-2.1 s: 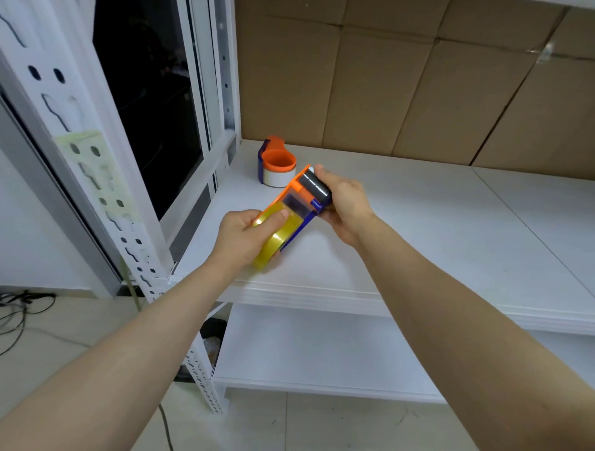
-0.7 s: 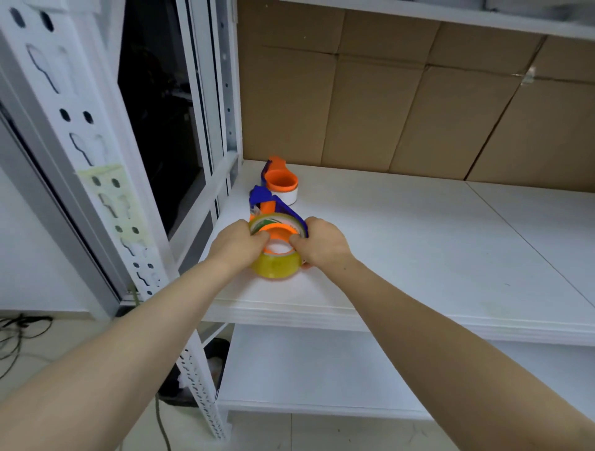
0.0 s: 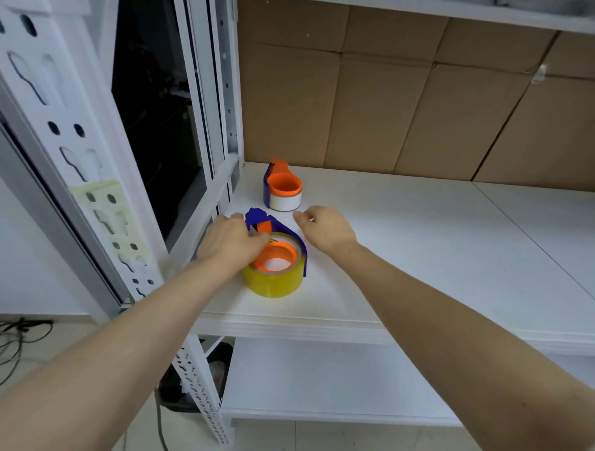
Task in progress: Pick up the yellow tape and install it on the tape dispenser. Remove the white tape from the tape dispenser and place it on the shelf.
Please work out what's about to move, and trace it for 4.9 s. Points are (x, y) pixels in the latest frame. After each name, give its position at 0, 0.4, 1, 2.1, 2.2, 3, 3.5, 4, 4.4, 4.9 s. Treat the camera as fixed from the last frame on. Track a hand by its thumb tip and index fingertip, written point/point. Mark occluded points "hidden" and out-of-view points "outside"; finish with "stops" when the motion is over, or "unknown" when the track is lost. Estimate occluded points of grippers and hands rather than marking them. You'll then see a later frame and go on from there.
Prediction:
orange and blue tape dispenser: (282, 183) (279, 179) (303, 178) (330, 225) (330, 227) (332, 242) (337, 240) stops
white tape roll: (285, 200) (280, 200) (316, 181) (340, 228) (340, 223) (351, 207) (443, 234) outside outside outside
left hand: (266, 231)/(241, 223) (258, 193)/(250, 187) (311, 207)/(277, 157) (305, 217)/(317, 194) (309, 215)/(317, 197) (305, 222)/(321, 214) (405, 220)/(407, 201) outside outside outside
right hand: (295, 211)/(303, 226) (291, 208)/(283, 181) (330, 172)/(319, 165) (343, 234)/(332, 224) (348, 232)/(336, 226) (360, 223)/(353, 215) (469, 238)/(463, 219) outside outside outside

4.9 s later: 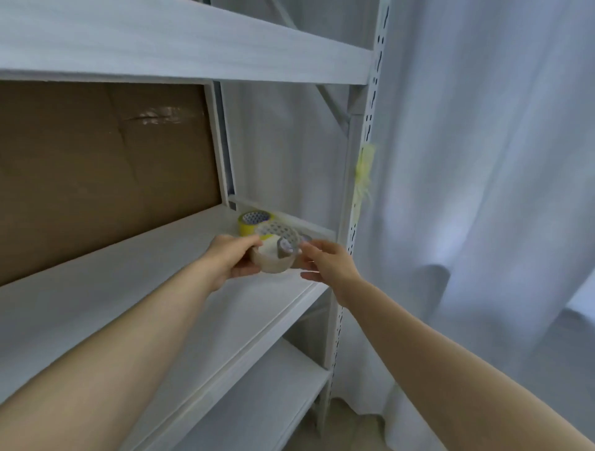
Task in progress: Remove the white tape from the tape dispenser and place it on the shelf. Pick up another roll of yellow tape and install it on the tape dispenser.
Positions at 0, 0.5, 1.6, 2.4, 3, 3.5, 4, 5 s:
white tape roll: (274, 247) (229, 217) (265, 236) hidden hidden hidden hidden hidden
yellow tape roll: (254, 221) (257, 225) (196, 208) outside hidden hidden hidden hidden
left hand: (262, 245)/(260, 248) (220, 217)/(214, 224) (217, 237)/(197, 241) unknown
right hand: (301, 245)/(299, 249) (277, 220)/(270, 216) (221, 210)/(212, 206) unknown

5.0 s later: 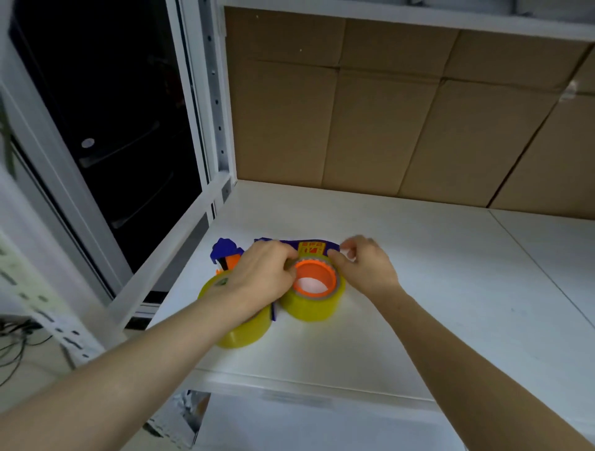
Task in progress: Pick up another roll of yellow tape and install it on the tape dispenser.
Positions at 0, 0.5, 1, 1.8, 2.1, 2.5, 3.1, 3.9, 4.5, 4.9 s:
orange and blue tape dispenser: (307, 268) (326, 231) (336, 238) (335, 266) (334, 262) (333, 258) (335, 255) (336, 260) stops
yellow tape roll: (312, 287) (331, 254) (342, 250) (337, 274) stops
left hand: (297, 260)/(301, 254) (308, 279)/(334, 256) (350, 252)/(359, 240) (332, 260)/(343, 266) (333, 257)/(345, 267) (332, 255)/(345, 263) (332, 254)/(347, 263) (336, 259)/(350, 266) (338, 261)/(348, 264) (322, 230)/(338, 258)
right hand: (329, 249)/(340, 251) (342, 246)/(352, 247) (360, 247)/(347, 253) (352, 238)/(341, 250) (345, 255)/(342, 238) (340, 274)/(344, 244) (337, 279)/(334, 264) (334, 276)/(339, 261) (337, 274)/(340, 260) (339, 265)/(358, 237)

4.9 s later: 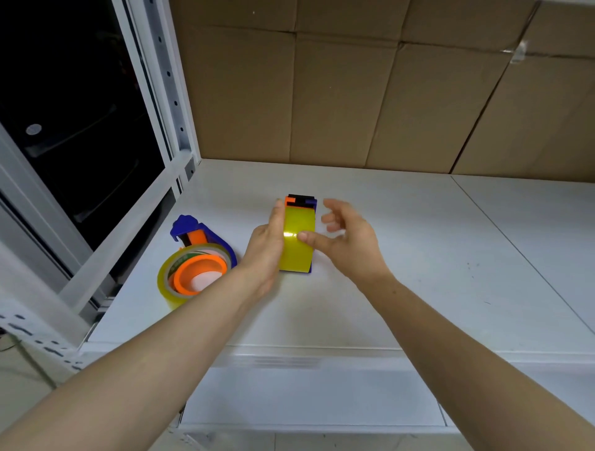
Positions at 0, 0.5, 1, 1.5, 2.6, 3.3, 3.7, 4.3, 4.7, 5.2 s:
orange and blue tape dispenser: (298, 228) (298, 230) (283, 215) (303, 222) (307, 203) (301, 198) (301, 201) (299, 208) (302, 226) (311, 232)
yellow tape roll: (297, 239) (300, 241) (310, 239) (332, 235) (339, 224) (324, 230) (319, 230) (316, 234) (307, 253) (301, 253)
left hand: (281, 198)/(301, 226) (302, 235)/(314, 228) (321, 253)/(315, 232) (322, 232)/(323, 220) (348, 225)/(341, 200) (343, 263)/(315, 216) (332, 264)/(316, 218) (337, 264)/(333, 218) (319, 261)/(321, 247) (307, 231)/(312, 254)
right hand: (301, 231)/(320, 203) (308, 208)/(307, 212) (298, 222)/(334, 206) (312, 212)/(334, 201) (361, 192)/(344, 181) (336, 190)/(332, 195) (333, 192)/(325, 195) (322, 199)/(316, 202) (312, 208)/(312, 212) (323, 199)/(320, 201)

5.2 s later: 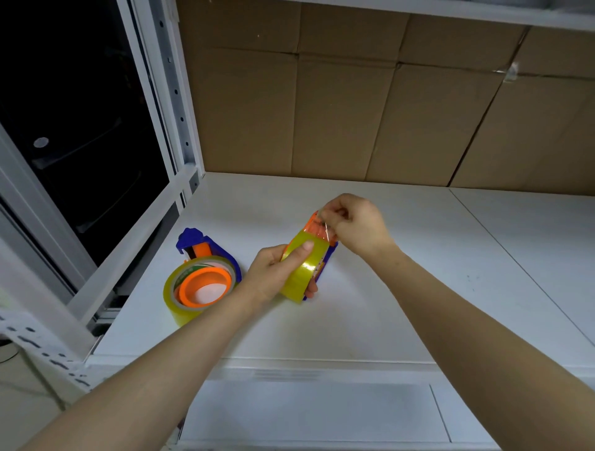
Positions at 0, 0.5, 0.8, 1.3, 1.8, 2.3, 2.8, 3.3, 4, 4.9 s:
orange and blue tape dispenser: (314, 245) (315, 246) (316, 257) (321, 266) (322, 271) (324, 273) (322, 273) (323, 274) (326, 274) (323, 280)
yellow tape roll: (304, 266) (303, 269) (301, 275) (302, 275) (307, 280) (312, 279) (310, 278) (310, 277) (314, 275) (311, 283)
left hand: (310, 245)/(315, 266) (315, 243)/(315, 264) (310, 253)/(315, 258) (314, 238)/(315, 263) (322, 236)/(315, 262) (328, 233)/(317, 261) (330, 244)/(325, 265) (331, 248)/(325, 263) (340, 241)/(327, 261) (324, 248)/(320, 268)
right hand: (325, 213)/(322, 215) (327, 206)/(334, 207) (331, 215)/(334, 216) (333, 223)/(339, 228) (337, 240)/(344, 242) (338, 240)/(348, 244) (337, 242)/(343, 246) (337, 250)/(338, 235) (337, 252)/(348, 224) (341, 258)/(346, 254)

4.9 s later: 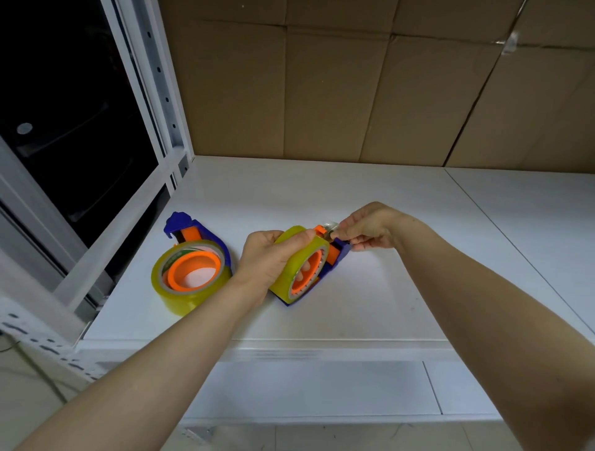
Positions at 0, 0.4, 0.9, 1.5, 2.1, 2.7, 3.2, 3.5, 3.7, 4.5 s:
yellow tape roll: (299, 265) (299, 267) (298, 268) (299, 268) (295, 268) stops
left hand: (313, 229)/(308, 249) (311, 228)/(309, 253) (310, 229)/(308, 254) (310, 229)/(306, 255) (301, 242)/(303, 257) (291, 241)/(297, 258) (290, 235)/(290, 265) (282, 240)/(283, 271) (281, 239)/(283, 269) (293, 237)/(285, 266)
right hand: (332, 240)/(337, 236) (339, 231)/(344, 232) (326, 226)/(336, 230) (326, 226)/(338, 232) (332, 215)/(336, 224) (341, 211)/(343, 219) (337, 232)/(347, 233) (333, 244)/(343, 241) (330, 250)/(329, 249) (339, 208)/(334, 216)

